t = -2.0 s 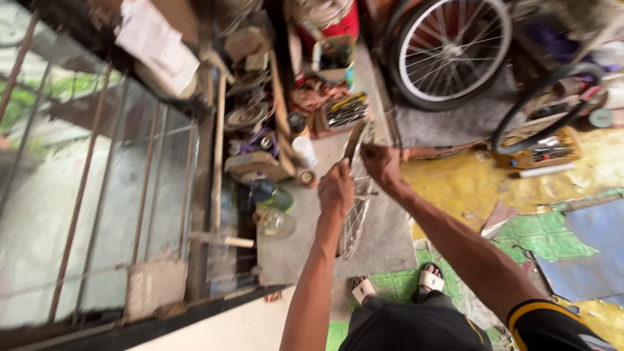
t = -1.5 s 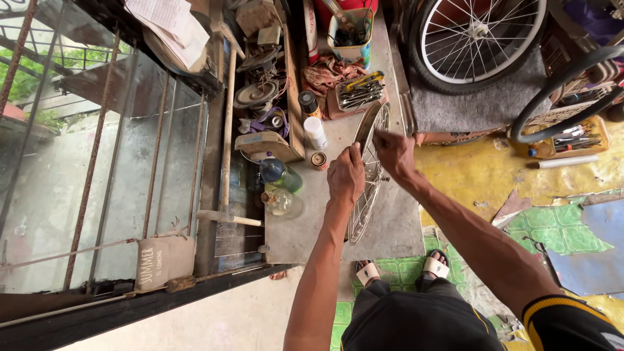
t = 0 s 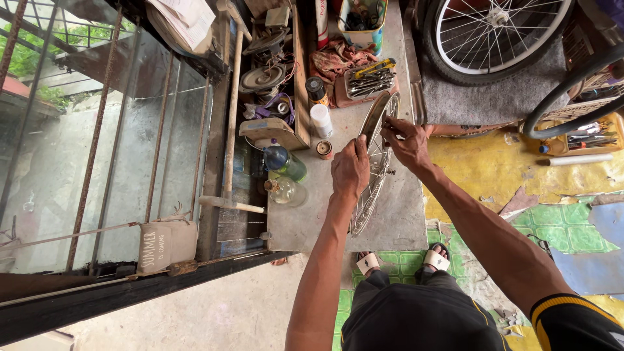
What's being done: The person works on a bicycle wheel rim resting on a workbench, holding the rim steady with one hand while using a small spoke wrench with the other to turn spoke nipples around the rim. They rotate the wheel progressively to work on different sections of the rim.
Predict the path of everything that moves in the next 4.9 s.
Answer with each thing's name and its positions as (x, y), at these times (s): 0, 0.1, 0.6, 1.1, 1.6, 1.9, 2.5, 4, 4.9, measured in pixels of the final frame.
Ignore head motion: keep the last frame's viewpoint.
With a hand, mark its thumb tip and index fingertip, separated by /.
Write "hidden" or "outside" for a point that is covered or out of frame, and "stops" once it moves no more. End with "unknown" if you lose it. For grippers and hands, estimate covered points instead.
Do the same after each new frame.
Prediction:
small dark spoke wrench: (385, 123) (386, 120) (387, 116) (379, 144) (381, 148) (399, 141) (376, 137) (387, 115) (386, 113)
right hand: (383, 131)/(384, 118) (383, 129)/(382, 116) (387, 118)/(384, 115) (381, 136)/(379, 139) (387, 146)/(383, 144) (406, 143)/(399, 139) (379, 137)/(376, 136) (390, 115)/(388, 111) (384, 113)/(383, 116)

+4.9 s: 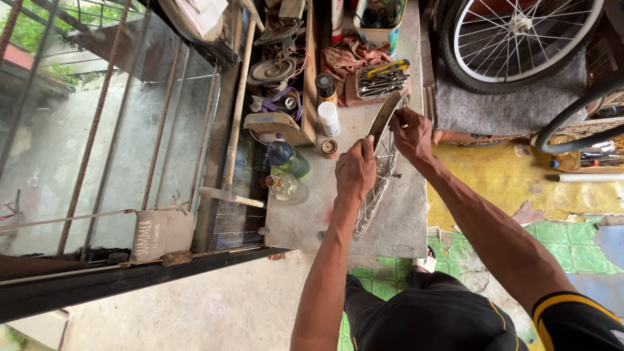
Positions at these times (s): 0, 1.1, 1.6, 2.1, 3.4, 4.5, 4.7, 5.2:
small dark spoke wrench: (396, 116) (393, 129) (392, 129) (387, 138) (388, 142) (385, 137) (392, 120) (397, 113)
right hand: (393, 116)/(392, 119) (395, 122)/(393, 129) (393, 122)/(393, 130) (389, 131)/(389, 135) (388, 138)/(388, 141) (391, 132)/(386, 134) (394, 118)/(391, 119) (396, 115)/(392, 119)

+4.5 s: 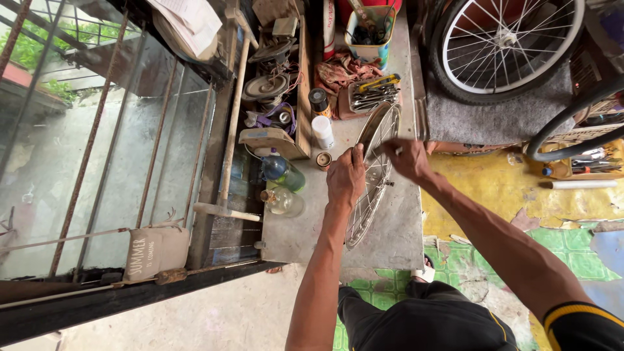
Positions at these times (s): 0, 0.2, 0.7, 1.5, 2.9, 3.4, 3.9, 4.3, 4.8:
small dark spoke wrench: (378, 149) (385, 133) (390, 126) (388, 143) (393, 155) (380, 146) (382, 146) (378, 156) (398, 148)
left hand: (360, 145)/(362, 162) (365, 148)/(364, 165) (364, 147)/(365, 164) (366, 146)/(366, 161) (363, 147)/(363, 164) (365, 146)/(365, 164) (365, 149)/(364, 158) (370, 146)/(372, 137) (399, 127)/(388, 139)
right hand: (384, 144)/(380, 145) (386, 130)/(384, 131) (389, 127)/(385, 131) (387, 137)/(385, 142) (401, 151)/(393, 153) (381, 147)/(380, 146) (386, 146)/(387, 141) (383, 169)/(378, 155) (401, 146)/(403, 143)

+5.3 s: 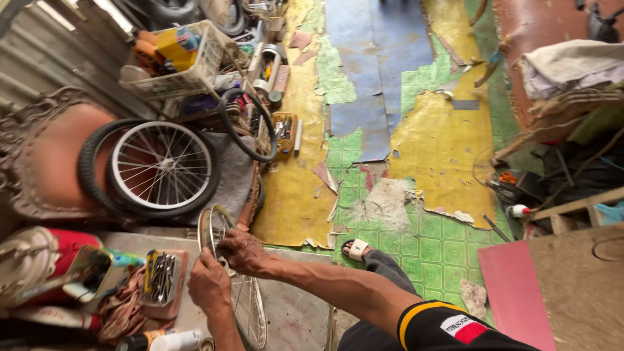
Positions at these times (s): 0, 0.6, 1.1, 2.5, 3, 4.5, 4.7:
small dark spoke wrench: (221, 250) (225, 254) (228, 264) (232, 273) (236, 263) (229, 253) (237, 257)
left hand: (205, 249)/(213, 259) (204, 247)/(215, 260) (198, 256)/(214, 271) (199, 279)/(218, 284) (202, 291)/(218, 293) (206, 297)/(227, 298) (206, 297)/(228, 297)
right hand: (215, 251)/(215, 251) (222, 253)/(216, 253) (224, 260)/(221, 263) (232, 268)/(229, 269) (241, 254)/(235, 256) (228, 245)/(226, 247) (233, 249)/(234, 252)

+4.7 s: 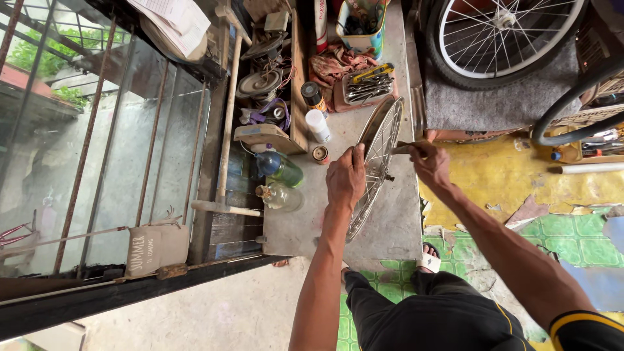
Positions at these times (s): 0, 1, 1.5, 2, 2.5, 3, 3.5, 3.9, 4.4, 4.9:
small dark spoke wrench: (401, 149) (399, 119) (405, 121) (406, 119) (397, 130) (404, 141) (408, 117) (396, 146) (388, 139) (391, 134)
left hand: (361, 146)/(363, 162) (370, 149)/(368, 165) (375, 147)/(372, 163) (375, 144)/(372, 161) (370, 140)/(368, 156) (367, 141)/(365, 155) (369, 141)/(368, 159) (367, 134)/(366, 152) stops
right hand: (408, 143)/(405, 144) (398, 115)/(396, 118) (405, 116)/(404, 125) (406, 112)/(405, 124) (398, 123)/(395, 128) (413, 139)/(406, 137) (415, 116)/(412, 112) (411, 143)/(403, 142) (388, 137)/(387, 139) (398, 133)/(392, 133)

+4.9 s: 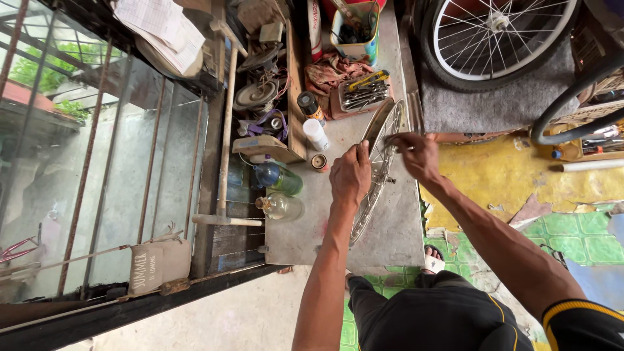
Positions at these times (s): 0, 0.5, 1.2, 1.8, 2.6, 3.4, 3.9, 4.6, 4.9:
small dark spoke wrench: (389, 140) (382, 141) (381, 155) (377, 156) (376, 159) (378, 157) (392, 147) (383, 136) (383, 139)
right hand: (396, 139)/(390, 139) (377, 144)/(376, 141) (383, 156)/(383, 153) (377, 156)/(377, 154) (380, 159)/(377, 157) (381, 158)/(380, 152) (402, 146)/(399, 149) (385, 139)/(386, 138) (383, 142)/(385, 142)

